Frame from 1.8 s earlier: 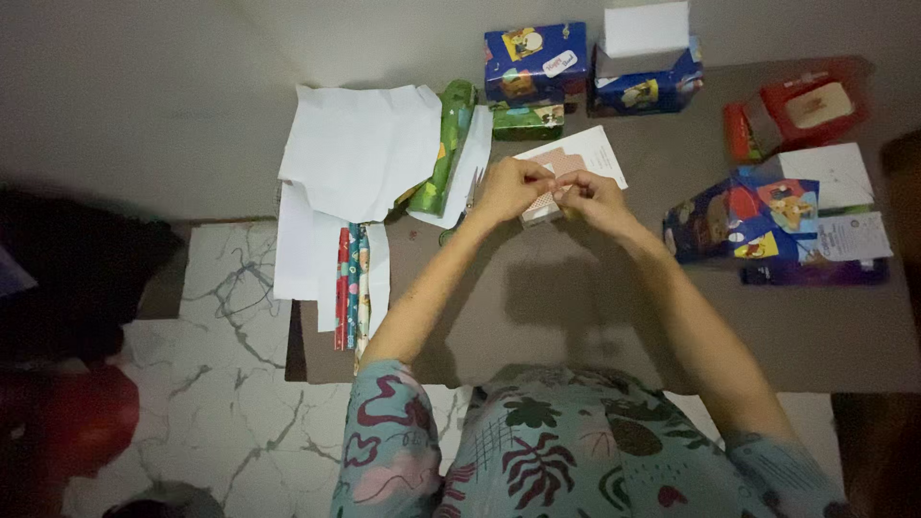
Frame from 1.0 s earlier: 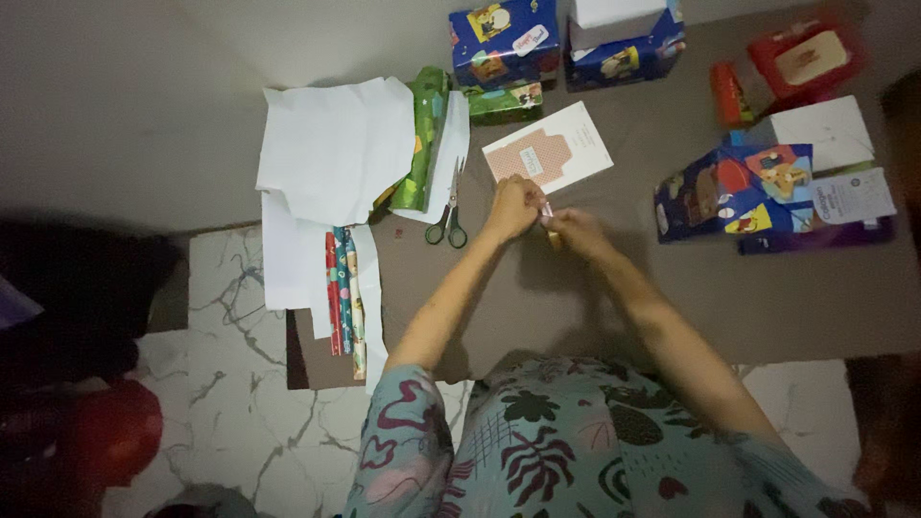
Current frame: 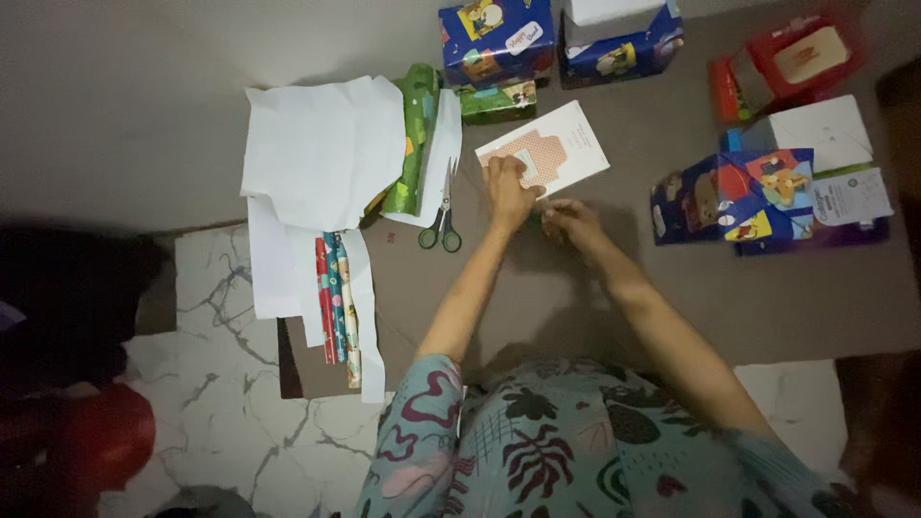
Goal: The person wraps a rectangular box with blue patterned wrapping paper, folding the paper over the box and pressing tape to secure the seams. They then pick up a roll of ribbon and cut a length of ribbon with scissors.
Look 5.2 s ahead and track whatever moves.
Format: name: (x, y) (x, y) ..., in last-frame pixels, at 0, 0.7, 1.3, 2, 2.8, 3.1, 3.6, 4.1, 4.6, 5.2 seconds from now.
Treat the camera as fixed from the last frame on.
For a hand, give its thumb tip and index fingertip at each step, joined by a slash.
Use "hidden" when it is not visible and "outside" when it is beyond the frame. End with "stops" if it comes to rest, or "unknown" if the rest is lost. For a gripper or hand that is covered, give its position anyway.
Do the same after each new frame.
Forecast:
green-handled scissors: (445, 211) (445, 211) (448, 213) (455, 247) (504, 231) (504, 229) (505, 229) (506, 231) (471, 253) (448, 208)
small roll of clear tape: (553, 226) (552, 232) (558, 232) (557, 230) (558, 229) (559, 228) (559, 228) (562, 229) (570, 242) (555, 229)
left hand: (543, 189)/(525, 172) (532, 185)/(523, 175) (452, 239)/(435, 223) (447, 271)/(444, 260) (492, 252)/(488, 245) (492, 254)/(490, 243) (491, 253)/(492, 239) (492, 257)/(496, 238) (450, 288)/(456, 265) (447, 237)/(433, 219)
right hand: (548, 211)/(546, 208) (543, 209)/(546, 228) (554, 220)/(546, 216) (553, 216)/(546, 211) (554, 214)/(545, 210) (557, 216)/(548, 215) (556, 217)/(548, 218) (557, 218)/(549, 217) (570, 232)/(562, 227) (552, 216)/(546, 212)

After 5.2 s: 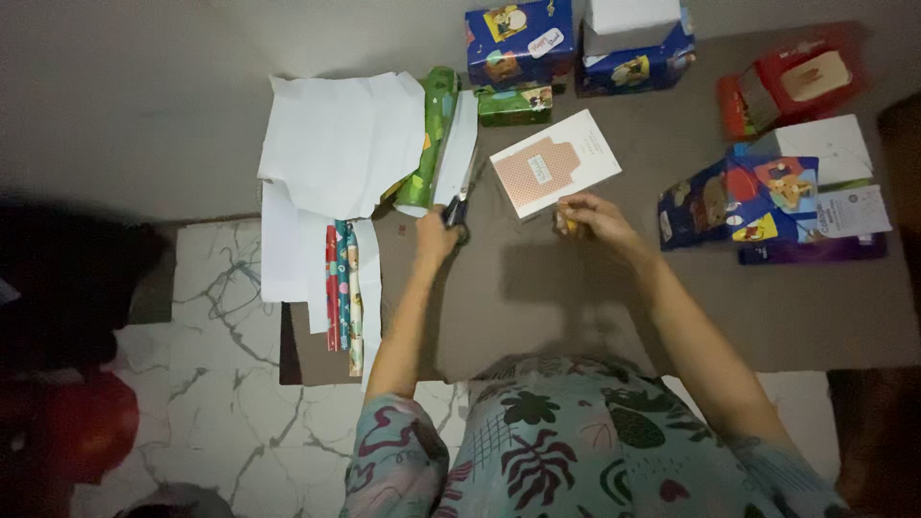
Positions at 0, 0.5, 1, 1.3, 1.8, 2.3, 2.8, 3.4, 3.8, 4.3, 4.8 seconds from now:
green-handled scissors: (462, 199) (514, 164) (530, 153) (526, 157) (526, 157) (526, 157) (526, 157) (530, 158) (526, 160) (510, 175) (483, 245)
small roll of clear tape: (567, 223) (573, 216) (576, 210) (573, 214) (565, 221) (559, 229) (555, 237) stops
left hand: (458, 229)/(445, 211) (496, 197)/(485, 181) (502, 173)/(503, 166) (558, 187)/(555, 187) (552, 203)/(545, 203) (539, 206)/(536, 205) (542, 202)/(540, 203) (513, 181)/(512, 170) (499, 182)/(498, 165) (493, 203)/(489, 194) (472, 277)/(472, 267)
right hand: (566, 210)/(558, 207) (572, 202)/(564, 194) (577, 196)/(570, 189) (568, 197)/(561, 190) (564, 210)/(563, 203) (548, 214)/(551, 215) (551, 221)/(549, 220) (551, 229)/(545, 236) (555, 233)/(547, 231) (551, 229)/(545, 236) (552, 231)/(545, 225)

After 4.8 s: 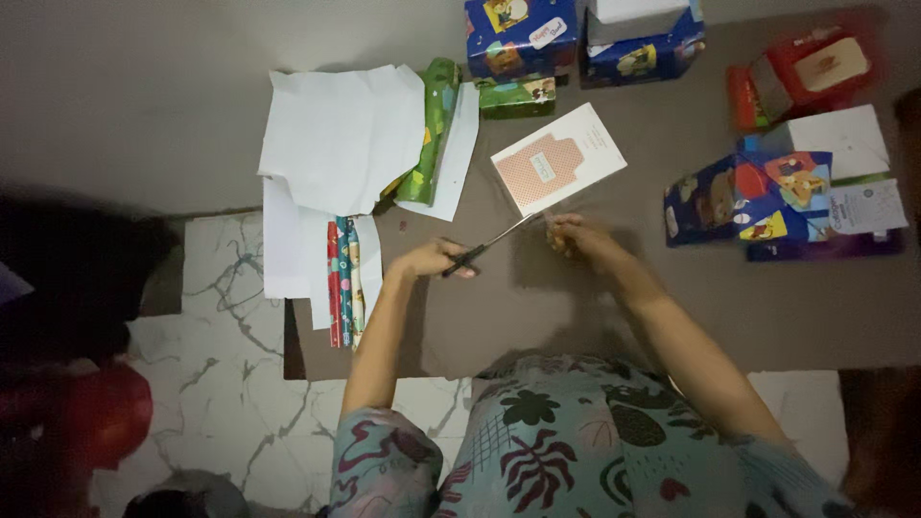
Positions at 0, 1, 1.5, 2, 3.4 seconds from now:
green-handled scissors: (485, 246) (512, 239) stops
left hand: (474, 278)/(473, 266) (499, 267)/(494, 258) (496, 266)/(501, 251) stops
right hand: (556, 231)/(549, 225) (559, 233)/(554, 237) (561, 232)/(551, 229) (557, 232)/(551, 236) (581, 231)/(576, 226)

